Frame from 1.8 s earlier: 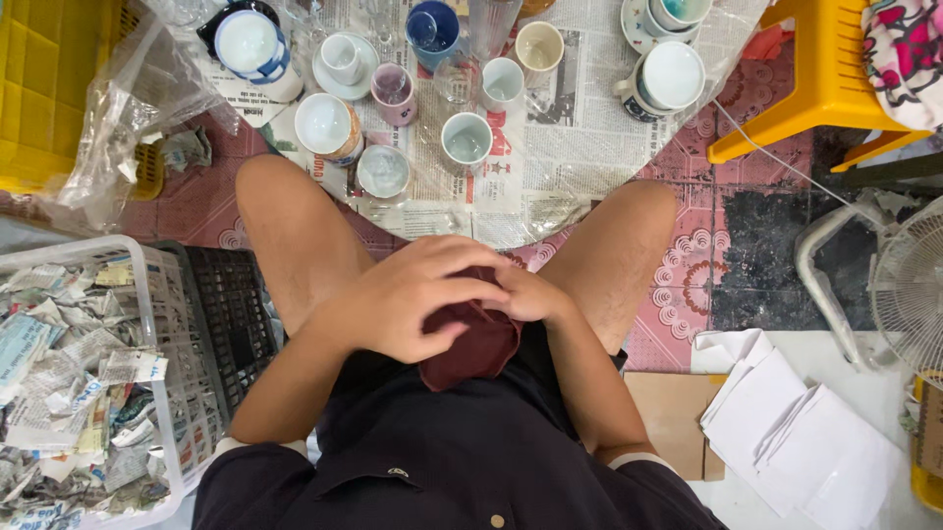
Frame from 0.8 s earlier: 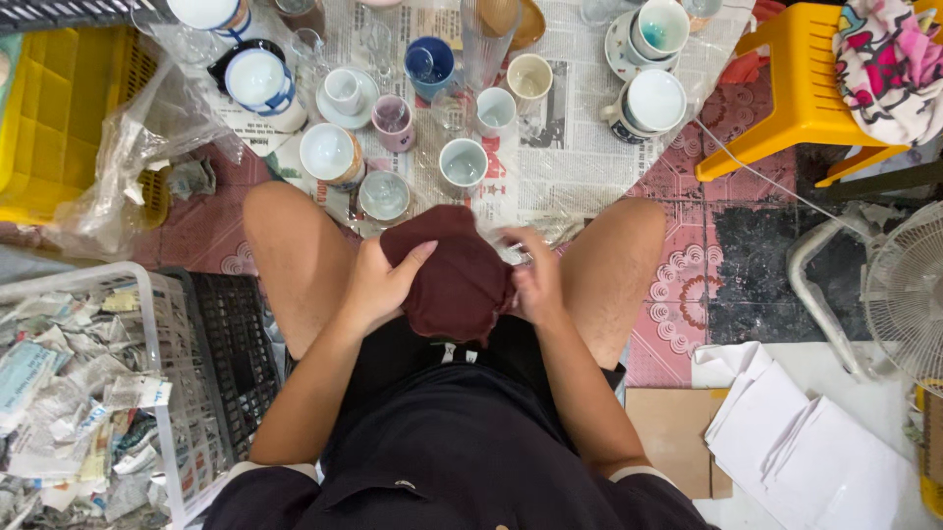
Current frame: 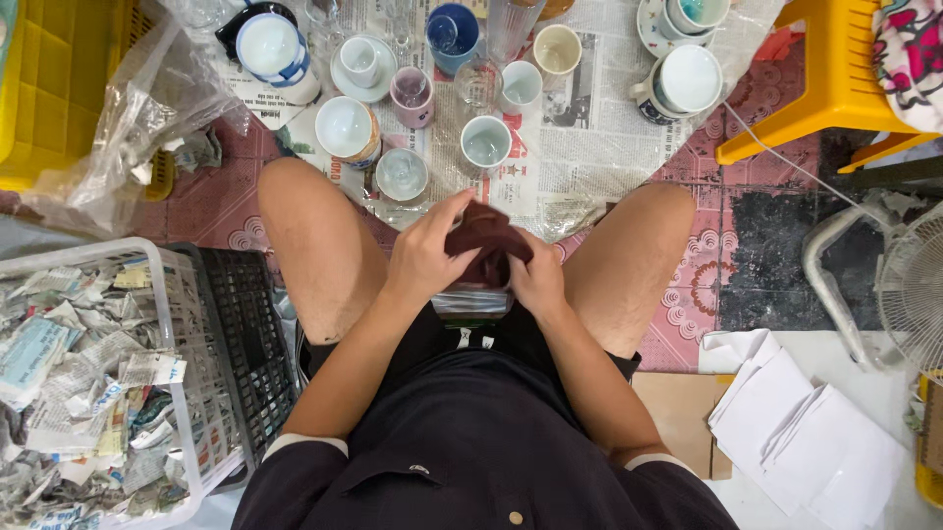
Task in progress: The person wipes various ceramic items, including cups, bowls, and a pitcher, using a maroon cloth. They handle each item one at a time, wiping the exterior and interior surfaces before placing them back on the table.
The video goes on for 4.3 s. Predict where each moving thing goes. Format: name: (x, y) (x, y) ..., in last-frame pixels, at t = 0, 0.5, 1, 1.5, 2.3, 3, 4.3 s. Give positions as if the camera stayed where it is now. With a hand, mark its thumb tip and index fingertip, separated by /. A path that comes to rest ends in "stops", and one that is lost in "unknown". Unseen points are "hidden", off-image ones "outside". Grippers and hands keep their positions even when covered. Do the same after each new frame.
maroon cloth: (485, 243) (488, 233) (482, 235) (485, 242) (487, 248) (506, 250) (488, 237)
pale green spouted bowl: hidden hidden hidden hidden (499, 233) (494, 255) hidden
left hand: (477, 244)/(465, 199) (452, 252)/(458, 216) (451, 245)/(453, 210) (460, 243)/(459, 221) (463, 249)/(466, 219) (473, 272)/(482, 225) (460, 242)/(455, 233)
right hand: (512, 247)/(506, 227) (518, 249)/(518, 217) (508, 250)/(504, 223) (511, 240)/(519, 235) (510, 244)/(513, 236) (519, 238)/(533, 237) (519, 240)/(527, 233)

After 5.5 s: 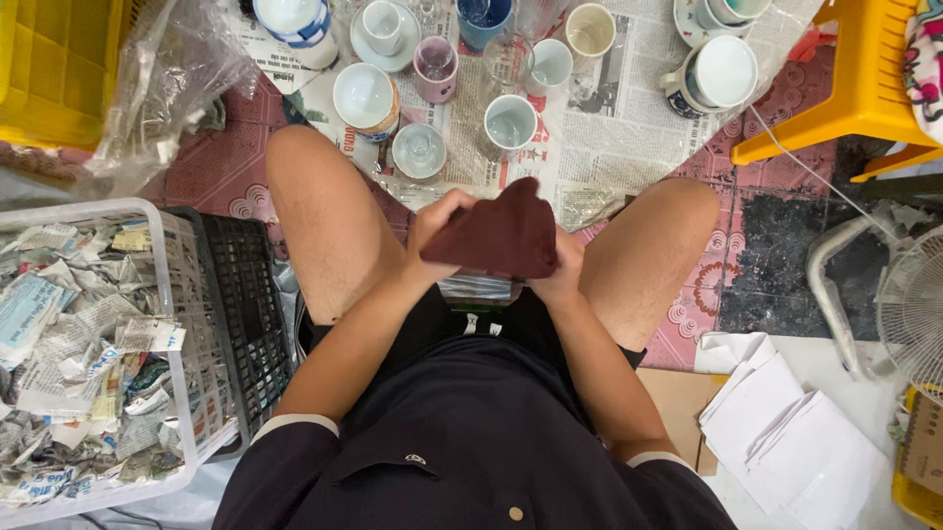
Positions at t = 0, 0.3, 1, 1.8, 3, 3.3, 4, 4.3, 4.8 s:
maroon cloth: (498, 236) (509, 242) (500, 223) (504, 223) (513, 238) (504, 224) (441, 226) (365, 275) (402, 261)
pale green spouted bowl: hidden (464, 254) hidden hidden (494, 294) (477, 265) (441, 241) (449, 223) (464, 190)
left hand: (482, 227)/(477, 213) (485, 227)/(472, 218) (463, 214)/(474, 188) (480, 222)/(461, 222) (477, 203)/(514, 206) (451, 198)/(505, 191) (408, 197)/(468, 176) unknown
right hand: (522, 238)/(527, 220) (526, 237)/(529, 226) (524, 230)/(526, 197) (539, 230)/(533, 199) (532, 238)/(531, 212) (512, 238)/(545, 198) (440, 282)/(438, 271) (394, 298)/(367, 270) (462, 269)/(448, 255)

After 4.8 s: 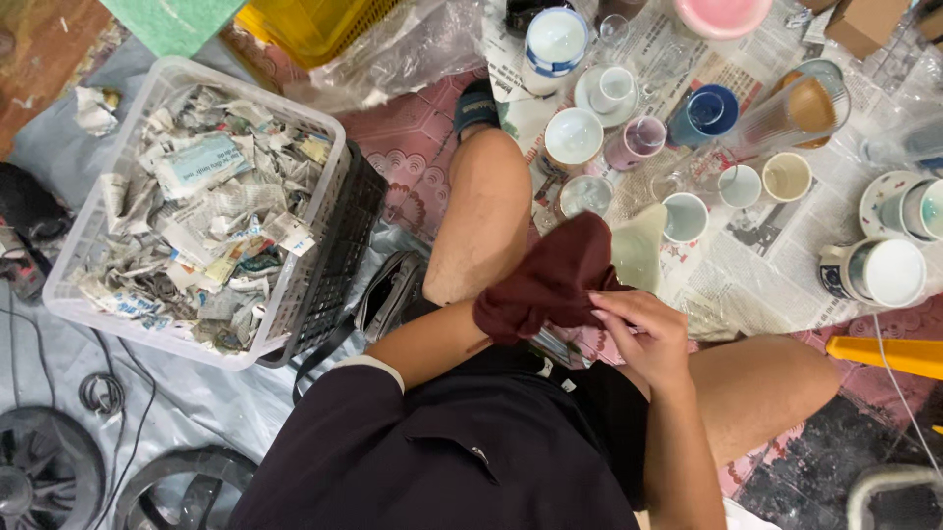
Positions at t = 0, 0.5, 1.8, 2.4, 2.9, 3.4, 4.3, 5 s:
maroon cloth: (551, 277) (601, 273) (495, 306) (547, 292) (660, 331) (813, 410) (824, 389) (802, 359)
pale green spouted bowl: (627, 247) (661, 225) (523, 243) (512, 284) (603, 313) (726, 292) (784, 283) (784, 283)
white cup with black calligraphy: (682, 218) (682, 218) (682, 218) (682, 218) (682, 218) (682, 218) (682, 218) (679, 256)
right hand: (599, 310)/(598, 292) (613, 297)/(628, 269) (496, 375)/(502, 290) (537, 363)/(516, 298) (650, 383)/(645, 359) (863, 437)/(864, 417) (880, 402)/(852, 370) (842, 377)/(816, 350)

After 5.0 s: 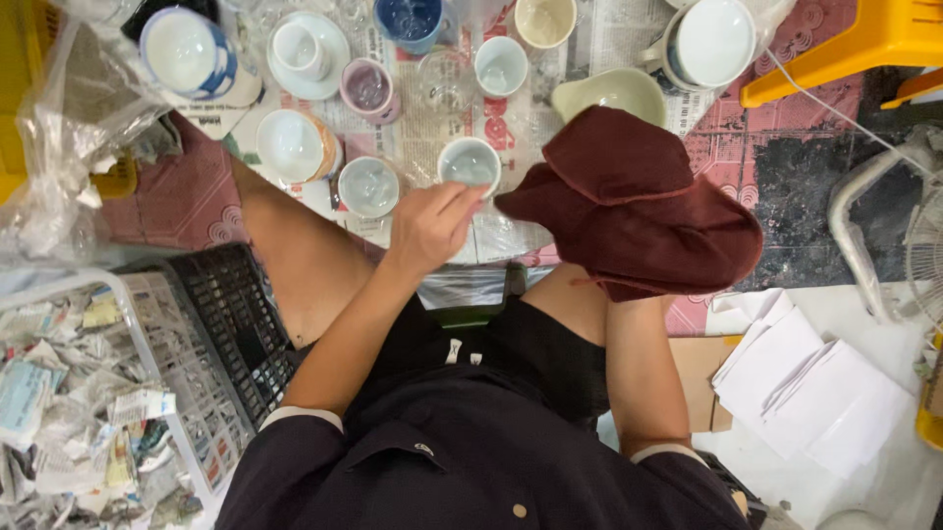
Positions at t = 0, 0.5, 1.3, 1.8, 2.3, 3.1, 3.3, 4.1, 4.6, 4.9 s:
maroon cloth: (634, 206) (521, 342) (552, 202) (534, 194) (476, 213) (530, 210) (537, 195) (482, 225) (488, 242) (533, 221)
white cup with black calligraphy: (469, 168) (506, 272) (475, 164) (476, 197) (448, 197) (457, 202) (445, 184) (405, 183) (425, 215) (469, 181)
left hand: (478, 206)/(483, 189) (479, 312)/(495, 299) (443, 217)/(441, 197) (424, 238)/(409, 132) (415, 166)/(429, 146) (473, 248)/(447, 137) (437, 234)/(420, 126) (397, 186)/(414, 142) (425, 250)/(424, 179) (400, 201)/(419, 142)
right hand: (675, 206)/(644, 188) (552, 204)/(526, 192) (526, 177)/(510, 169) (548, 195)/(534, 190) (439, 222)/(473, 172) (549, 162)/(502, 149) (542, 161)/(518, 146) (449, 231)/(439, 198) (442, 273)/(430, 241) (494, 218)/(496, 183)

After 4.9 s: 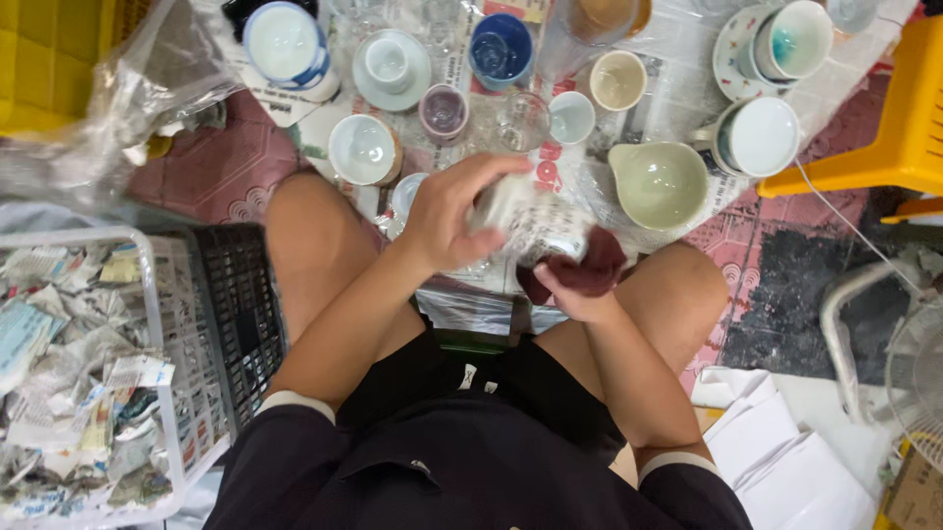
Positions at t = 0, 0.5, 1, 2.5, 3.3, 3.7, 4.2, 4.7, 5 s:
maroon cloth: (582, 268) (580, 278) (563, 294) (660, 191) (540, 227) (568, 240) (537, 222) (568, 232) (588, 220)
white cup with black calligraphy: (536, 224) (531, 239) (524, 244) (522, 215) (509, 215) (532, 233) (512, 227) (531, 230) (552, 206)
left hand: (499, 237)/(515, 185) (512, 279)/(527, 209) (509, 231)/(523, 198) (466, 207)/(508, 178) (523, 228)/(507, 189) (546, 263)/(530, 187) (502, 186)/(533, 185) (530, 266)/(546, 189) (527, 238)/(533, 181)
right hand: (546, 259)/(552, 227) (567, 252)/(546, 217) (531, 278)/(524, 237) (598, 299)/(614, 225) (568, 219)/(565, 188) (599, 204)/(564, 187) (518, 252)/(550, 200) (583, 191)/(556, 177) (615, 206)/(607, 169)

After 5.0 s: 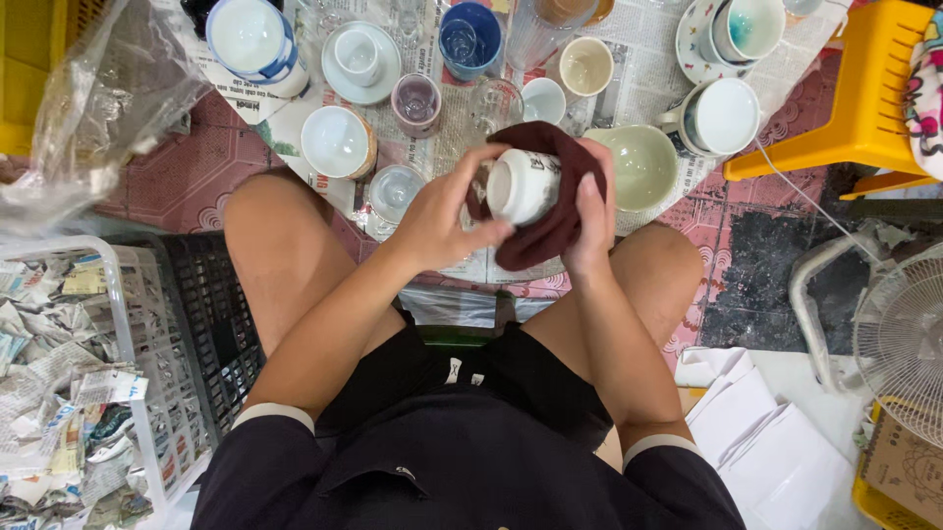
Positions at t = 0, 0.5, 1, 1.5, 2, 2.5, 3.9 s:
maroon cloth: (560, 199) (535, 209) (539, 213) (525, 205) (536, 195) (514, 191) (616, 229)
white cup with black calligraphy: (523, 187) (504, 197) (504, 213) (492, 207) (492, 194) (484, 187) (524, 234)
left hand: (500, 220)/(502, 163) (508, 227)/(500, 158) (508, 251)/(511, 176) (498, 217)/(486, 167) (484, 179)/(493, 151) (453, 170)/(463, 154) (505, 252)/(512, 180)
right hand: (585, 182)/(575, 146) (549, 218)/(557, 171) (561, 220)/(554, 173) (527, 246)/(543, 197) (579, 237)/(577, 160) (496, 243)/(512, 200) (672, 198)/(617, 174)

